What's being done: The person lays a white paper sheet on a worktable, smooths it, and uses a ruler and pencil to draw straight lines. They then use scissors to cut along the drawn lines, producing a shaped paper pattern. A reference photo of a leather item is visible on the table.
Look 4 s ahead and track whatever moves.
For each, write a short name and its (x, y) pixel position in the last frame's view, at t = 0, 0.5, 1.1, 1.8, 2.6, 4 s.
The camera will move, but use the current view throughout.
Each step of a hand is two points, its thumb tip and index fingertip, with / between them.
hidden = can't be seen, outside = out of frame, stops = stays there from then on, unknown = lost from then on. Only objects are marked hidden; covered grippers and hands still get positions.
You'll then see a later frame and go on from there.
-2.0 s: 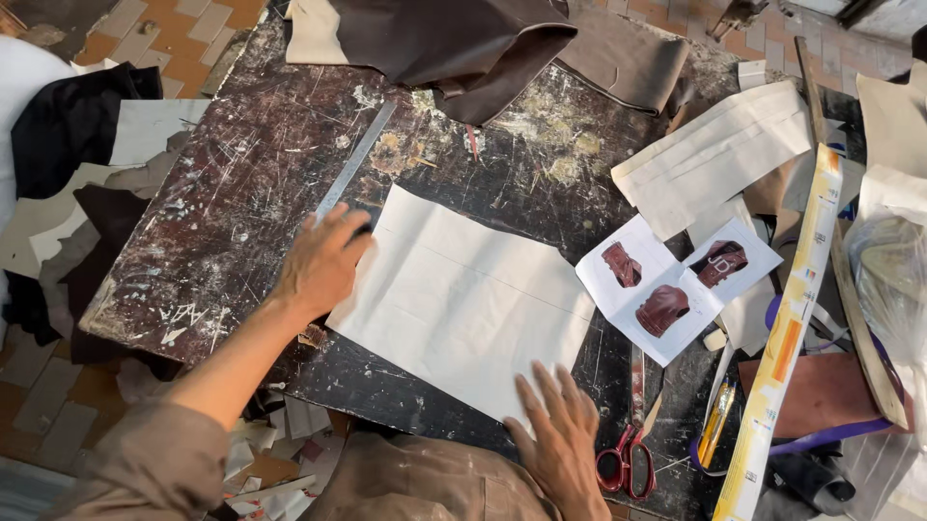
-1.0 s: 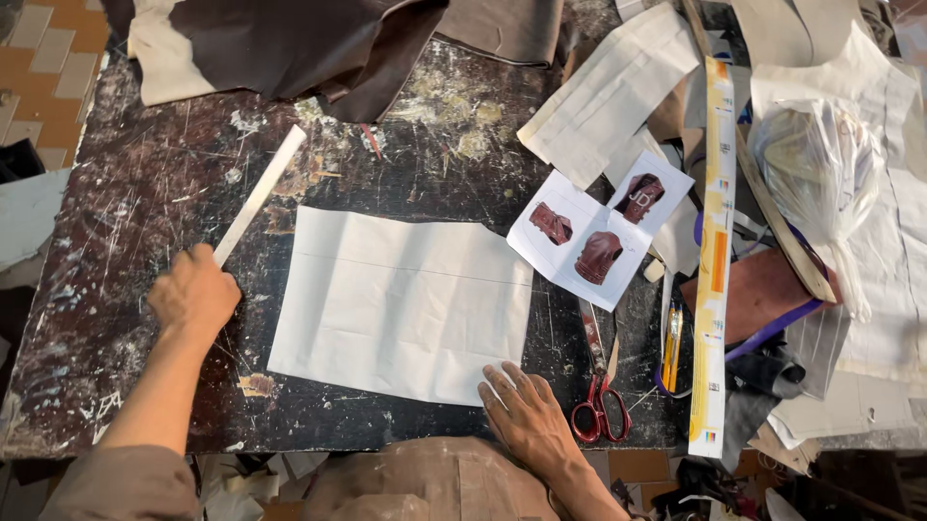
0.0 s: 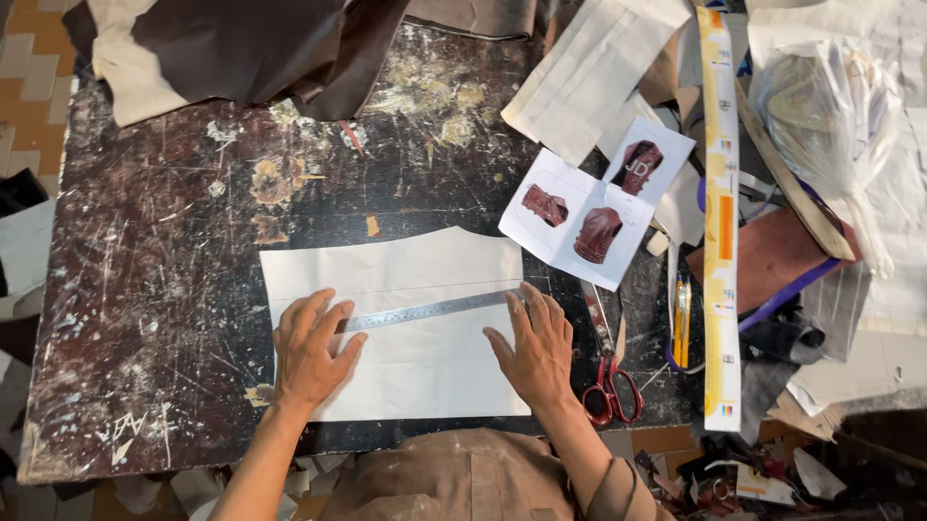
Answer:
left hand: (364, 336)/(350, 299) (376, 361)/(363, 322) (405, 366)/(393, 326) (426, 349)/(410, 297) (389, 354)/(366, 310) (431, 355)/(421, 303)
right hand: (492, 334)/(510, 298) (460, 404)/(453, 352) (477, 398)/(482, 336) (475, 406)/(503, 308) (474, 404)/(502, 309) (475, 388)/(506, 295)

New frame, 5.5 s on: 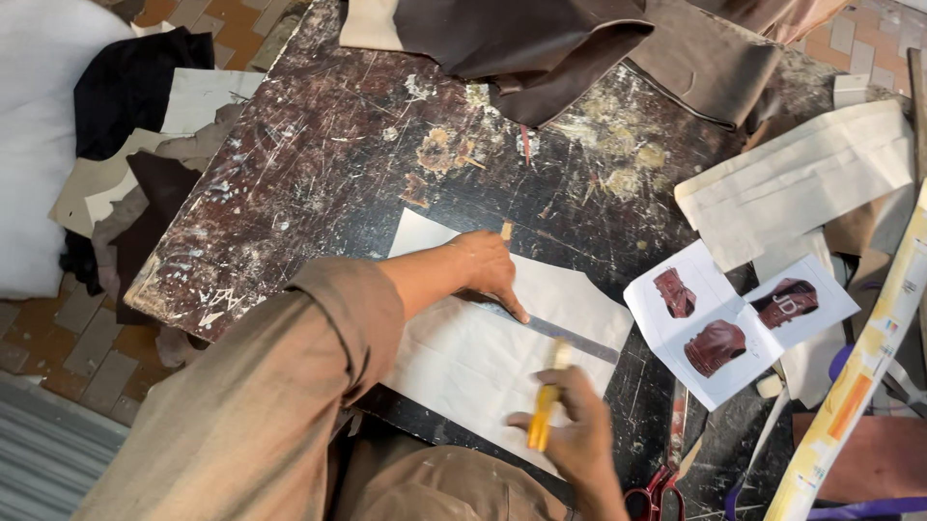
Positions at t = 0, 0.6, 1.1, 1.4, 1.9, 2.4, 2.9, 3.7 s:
steel ruler: (543, 327) (552, 332) (535, 326) (538, 325) (510, 311) (466, 296) stops
yellow pencil and utility knife bunch: (547, 397) (471, 318) (565, 360) (708, 415) (591, 365) (570, 368) stops
left hand: (513, 325)/(484, 293) (521, 317)/(506, 285) (521, 329)/(497, 296) (522, 331)/(494, 292) (495, 366)/(504, 318) (444, 347)/(439, 293) stops
right hand: (515, 414)/(537, 377) (452, 315)/(454, 300) (552, 367)/(554, 343) (688, 405)/(692, 387) (573, 363)/(590, 339) (551, 374)/(560, 347) (546, 377)/(555, 347) (542, 378)/(553, 348)

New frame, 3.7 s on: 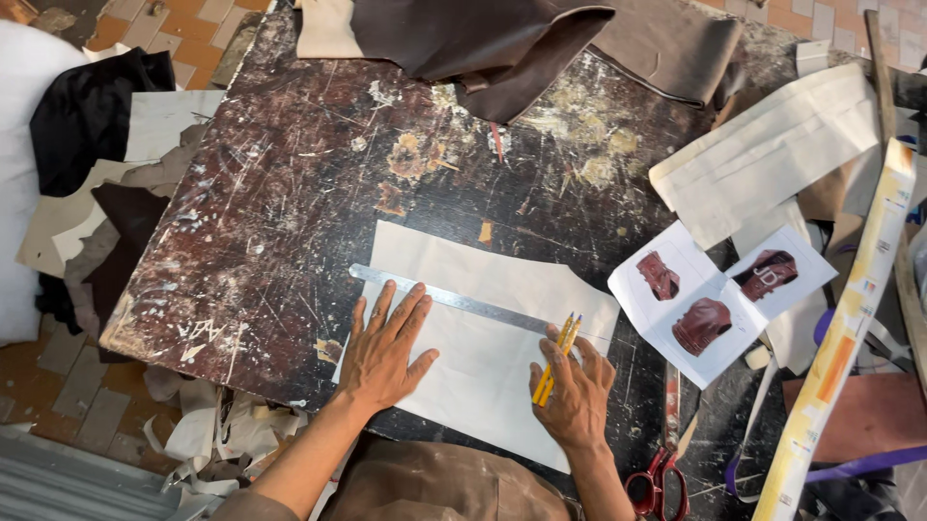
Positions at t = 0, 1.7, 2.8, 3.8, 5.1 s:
white paper pattern sheet: (472, 340) (472, 340) (472, 340) (472, 340) (493, 250)
steel ruler: (452, 300) (488, 312) (455, 290) (448, 285) (704, 347)
yellow pencil and utility knife bunch: (556, 359) (558, 361) (398, 289) (503, 284) (737, 369)
right hand: (535, 372)/(543, 342) (525, 351)/(537, 321) (388, 300)/(397, 281) (499, 317)/(495, 293) (610, 403)/(632, 379)

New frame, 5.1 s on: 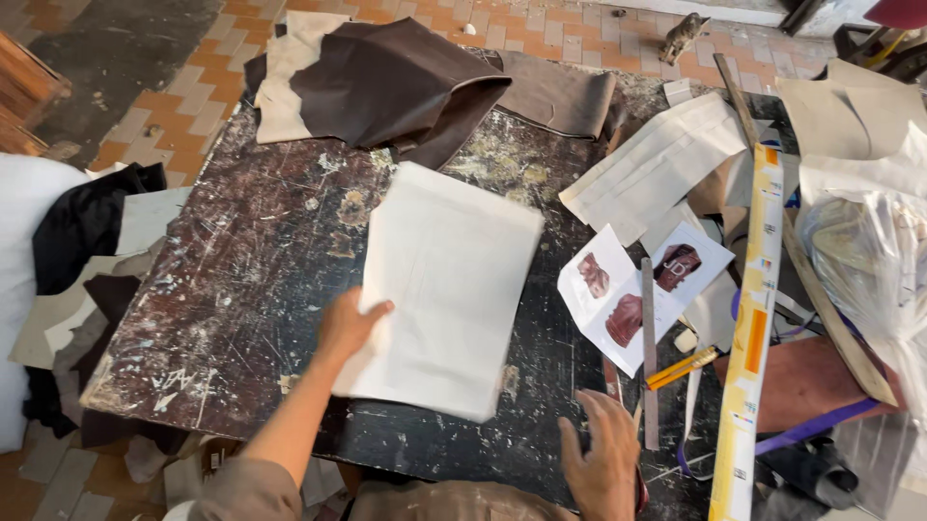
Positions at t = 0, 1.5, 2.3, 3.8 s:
white paper pattern sheet: (439, 289) (457, 310) (462, 309) (474, 310)
yellow pencil and utility knife bunch: (681, 368) (681, 368) (681, 368) (502, 350)
red-handled scissors: (616, 394) (618, 430) (624, 450) (603, 454)
left hand: (400, 306)/(380, 302) (397, 344)/(394, 330) (423, 379)/(418, 357) (419, 381)/(420, 359)
right hand: (564, 420)/(580, 392) (607, 474)/(623, 453) (617, 481)/(638, 473) (473, 338)/(476, 326)

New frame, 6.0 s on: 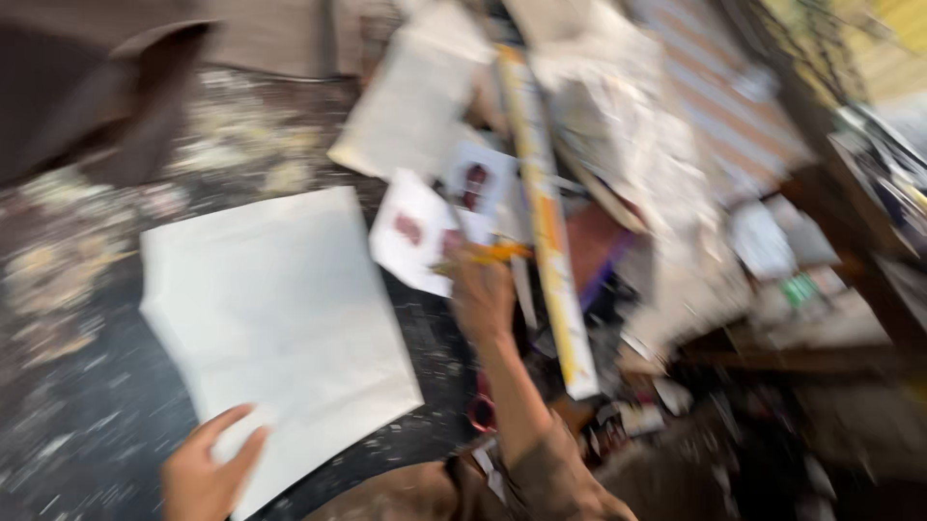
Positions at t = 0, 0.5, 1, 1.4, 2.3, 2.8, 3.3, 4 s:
white paper pattern sheet: (278, 333) (278, 333) (278, 333) (297, 301) (314, 299) (335, 311) stops
yellow pencil and utility knife bunch: (490, 255) (463, 265) stops
red-handled scissors: (482, 405) (484, 367) (488, 391) (441, 481) (411, 480) (422, 479) (434, 478) (422, 478)
left hand: (262, 423)/(246, 399) (278, 405)/(261, 383) (301, 397)/(288, 375) (321, 411)/(293, 378) (321, 418)/(293, 384) unknown
right hand: (457, 259)/(445, 264) (483, 395)/(494, 371) (494, 425)/(490, 422) (457, 507)/(472, 516) (417, 515)/(423, 520) (409, 518)/(415, 498) outside/(420, 505) (433, 512)/(453, 518)

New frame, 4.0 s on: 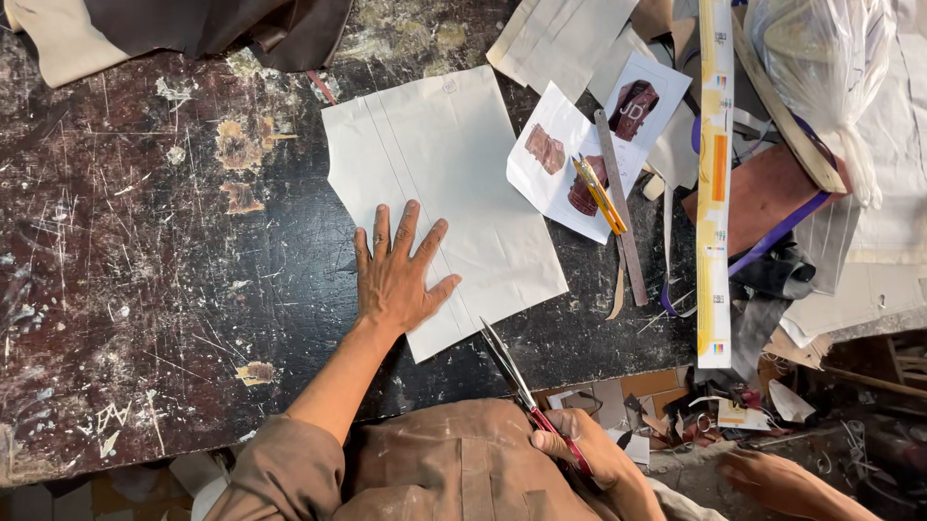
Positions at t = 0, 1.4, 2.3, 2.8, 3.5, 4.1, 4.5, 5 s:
red-handled scissors: (527, 402) (528, 403) (509, 404) (508, 404) (507, 403) (499, 385) (495, 373) (487, 357)
left hand: (457, 279)/(441, 225) (465, 303)/(460, 249) (462, 302)/(459, 248) (462, 302)/(459, 249) (463, 303)/(460, 250) (443, 292)/(453, 245) (442, 290)/(449, 243) (442, 291)/(440, 239)
right hand: (531, 437)/(546, 448) (529, 437)/(542, 451) (496, 443)/(519, 458) (496, 441)/(508, 453) (494, 439)/(515, 458) (484, 422)/(501, 430) (481, 403)/(512, 427) (472, 387)/(504, 412)

